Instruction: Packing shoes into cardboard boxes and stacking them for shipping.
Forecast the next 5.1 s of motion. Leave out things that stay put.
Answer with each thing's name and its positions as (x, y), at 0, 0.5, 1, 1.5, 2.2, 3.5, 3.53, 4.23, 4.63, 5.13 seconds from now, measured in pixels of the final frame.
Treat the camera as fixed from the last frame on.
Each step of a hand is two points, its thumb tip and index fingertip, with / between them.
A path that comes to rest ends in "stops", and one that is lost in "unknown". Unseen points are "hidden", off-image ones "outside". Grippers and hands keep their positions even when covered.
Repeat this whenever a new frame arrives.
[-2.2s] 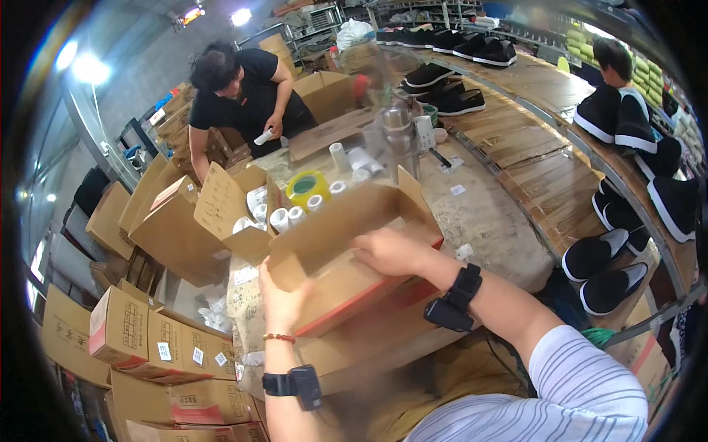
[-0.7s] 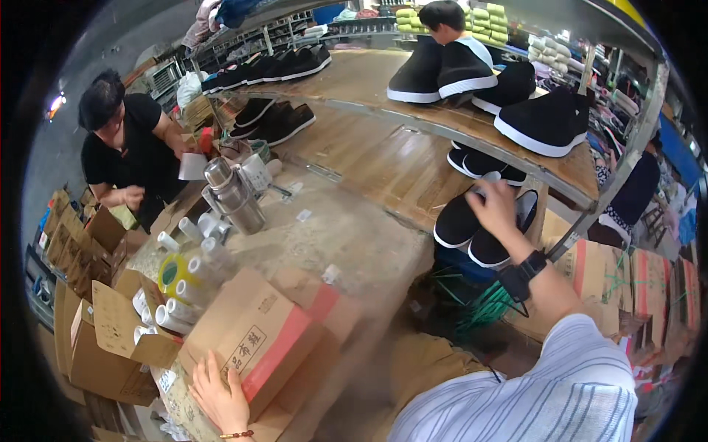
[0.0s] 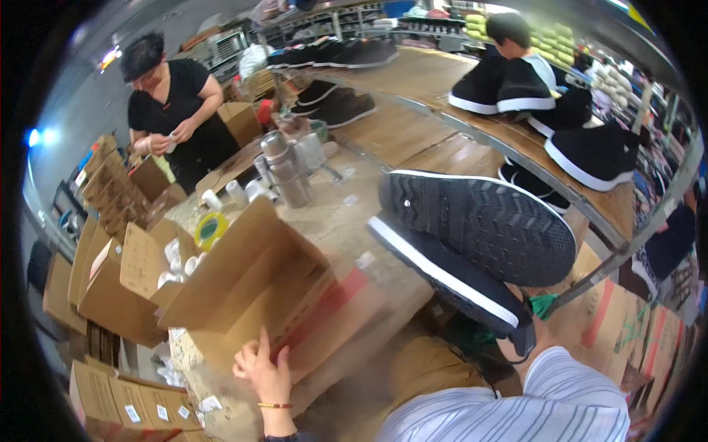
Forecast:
brown shoebox with red stripe: (254, 290) (187, 317) (187, 317) (187, 317) (243, 320) outside outside hidden outside hidden
black slip-on shoe with white trim: (448, 278) (289, 279) (245, 263) (243, 299) hidden hidden hidden hidden hidden hidden
black slip-on shoe with white trim: (481, 224) (354, 273) (336, 288) (244, 329) hidden hidden hidden hidden hidden hidden
left hand: (281, 350)/(258, 329) (310, 321)/(277, 289) (250, 316)/(219, 294) (270, 337)/(270, 332) (216, 351)/(224, 341) outside outside unknown
right hand: (450, 244)/(441, 223) (394, 264)/(371, 256) (370, 272)/(349, 278) (280, 287)/(276, 288) (312, 232)/(305, 216) (350, 412)/(304, 382) (347, 434)/(297, 406) outside outside outside

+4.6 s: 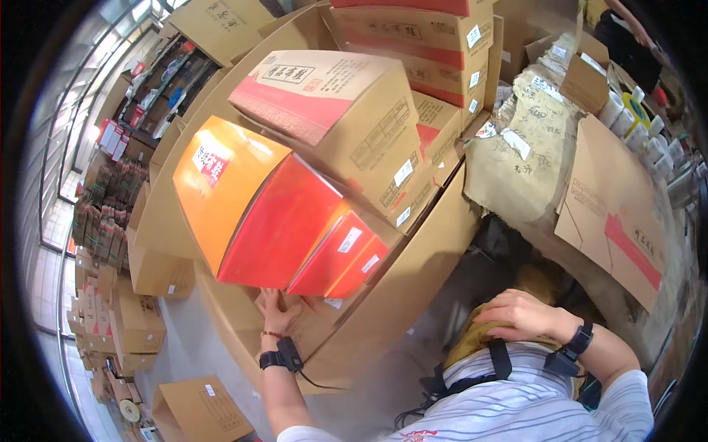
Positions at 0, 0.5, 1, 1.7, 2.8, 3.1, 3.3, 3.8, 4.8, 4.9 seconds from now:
brown shoebox with red stripe: (614, 215) (614, 215) (621, 222) (620, 214) (618, 213) (624, 212) (614, 192) (663, 204) (645, 212) (648, 222)
left hand: (301, 307)/(280, 278) (417, 289)/(381, 271) (555, 227)/(561, 182) (548, 201)/(553, 171) (550, 205)/(544, 174) (560, 207)/(553, 168) (555, 206)/(547, 185) (631, 147)/(623, 128) (637, 187)/(639, 147) (639, 195)/(644, 155)
right hand: (491, 334)/(480, 322) (535, 330)/(529, 318) (624, 304)/(643, 287) (626, 298)/(646, 287) (622, 297)/(643, 289) (626, 300)/(646, 291) (639, 296)/(658, 282) unknown

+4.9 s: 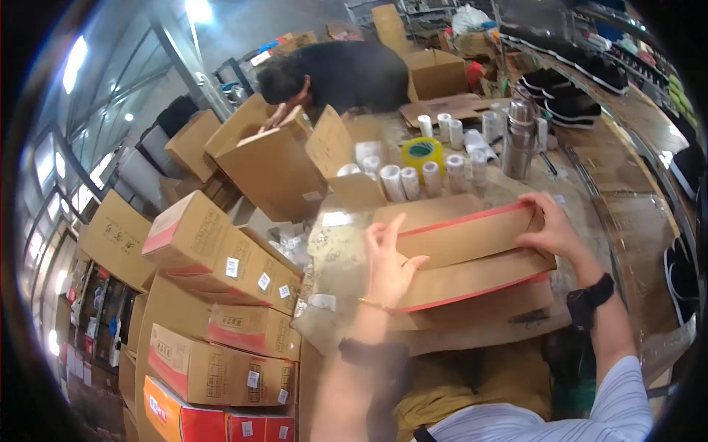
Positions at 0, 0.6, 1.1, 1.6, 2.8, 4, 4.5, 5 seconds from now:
brown shoebox with red stripe: (467, 254) (459, 253) (437, 213) (445, 214) (439, 218) (440, 209) stops
black slip-on shoe with white trim: (678, 282) (678, 282) (678, 282) (678, 282) (678, 282) (604, 227) (515, 261) (469, 207)
black slip-on shoe with white trim: hidden hidden (677, 240) (677, 240) (677, 240) (620, 211) (569, 264) (565, 265)
left hand: (424, 260)/(403, 224) (433, 263)/(422, 232) (434, 273)/(423, 237) (432, 255)/(427, 232) (426, 263)/(424, 235) (492, 272)/(494, 249) (507, 285)/(490, 249) (429, 244)/(435, 222)
right hand: (515, 243)/(518, 201) (547, 232)/(540, 235) (543, 253)/(541, 258) (690, 255)/(695, 259) (604, 218)/(607, 215) (617, 205)/(599, 209) (547, 286)/(532, 291) (552, 266)/(537, 262)

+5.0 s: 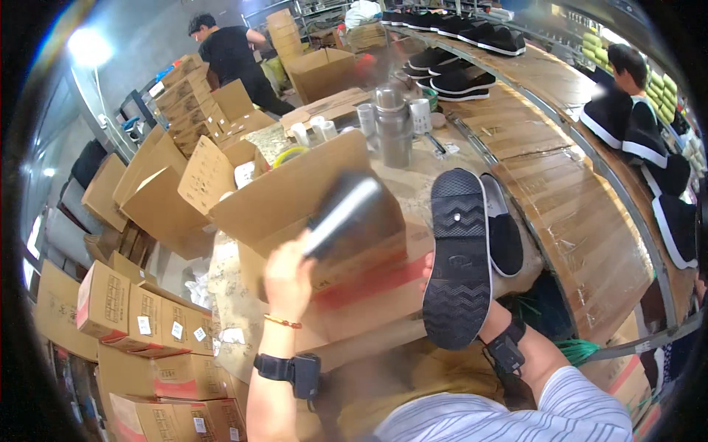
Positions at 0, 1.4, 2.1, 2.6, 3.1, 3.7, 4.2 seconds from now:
brown shoebox with red stripe: (304, 227) (351, 242) (352, 259) (358, 254) (195, 301) (116, 421) (120, 414)
black slip-on shoe with white trim: (343, 215) (349, 246) hidden hidden hidden hidden hidden
black slip-on shoe with white trim: (458, 260) (365, 275) hidden hidden hidden hidden hidden
left hand: (307, 262)/(306, 240) (305, 270)/(254, 246) (317, 315)/(311, 252) (339, 330)/(331, 273) (241, 365)/(242, 324) unknown
right hand: (450, 259)/(431, 258) (414, 201)/(419, 183) (403, 271)/(362, 225) (407, 248)/(407, 205) (360, 292)/(351, 244) (379, 244)/(377, 221) (381, 248)/(379, 230)

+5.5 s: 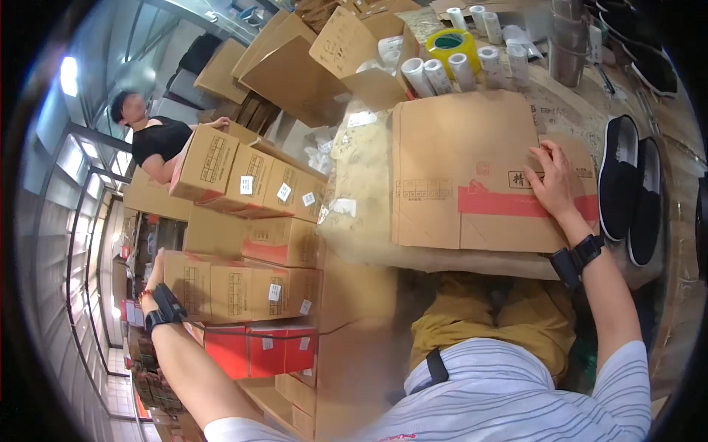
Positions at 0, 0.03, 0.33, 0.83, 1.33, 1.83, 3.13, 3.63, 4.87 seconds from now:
brown shoebox with red stripe: (186, 285) (186, 285) (186, 283) (173, 274) (189, 237) (194, 234) (260, 238) stops
left hand: (154, 241)/(169, 250) (153, 242)/(168, 251) (151, 242)/(166, 251) (138, 239)/(155, 246) (161, 200)/(156, 210) (161, 187)/(159, 200) (294, 237)/(294, 234) (282, 234)/(280, 227) (403, 212)/(394, 192)
right hand: (534, 169)/(537, 148) (533, 169)/(537, 149) (532, 170)/(536, 151) (532, 174)/(535, 158) (533, 172)/(536, 158) (531, 170)/(532, 158) (535, 171)/(537, 160) (537, 171)/(538, 160) (552, 157)/(557, 146)

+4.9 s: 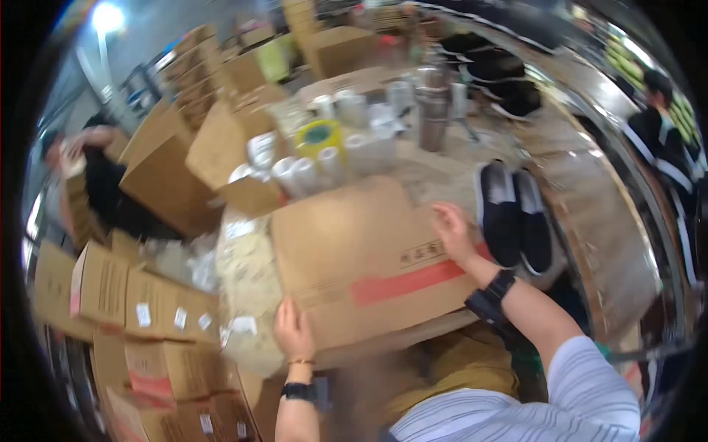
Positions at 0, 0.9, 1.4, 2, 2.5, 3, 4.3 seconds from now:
brown shoebox with red stripe: (365, 265) (387, 265) (385, 279) (360, 234) (376, 250) (367, 252) (361, 228)
black slip-on shoe with white trim: (498, 214) (498, 214) (498, 214) (498, 214) (498, 214) (501, 215) (432, 187)
black slip-on shoe with white trim: (533, 221) (533, 221) (533, 221) (533, 221) (533, 221) (536, 221) (513, 247)
left hand: (304, 315)/(290, 298) (312, 338)/(287, 309) (285, 339)/(252, 268) (312, 258)/(272, 219) (315, 261)/(294, 227) (340, 261)/(324, 230) (395, 259)/(372, 220)
right hand: (433, 222)/(436, 211) (457, 310)/(470, 256) (502, 248)/(489, 203) (407, 198)/(406, 185) (419, 219)/(423, 178) (499, 207)/(510, 184) (510, 237)/(489, 234)

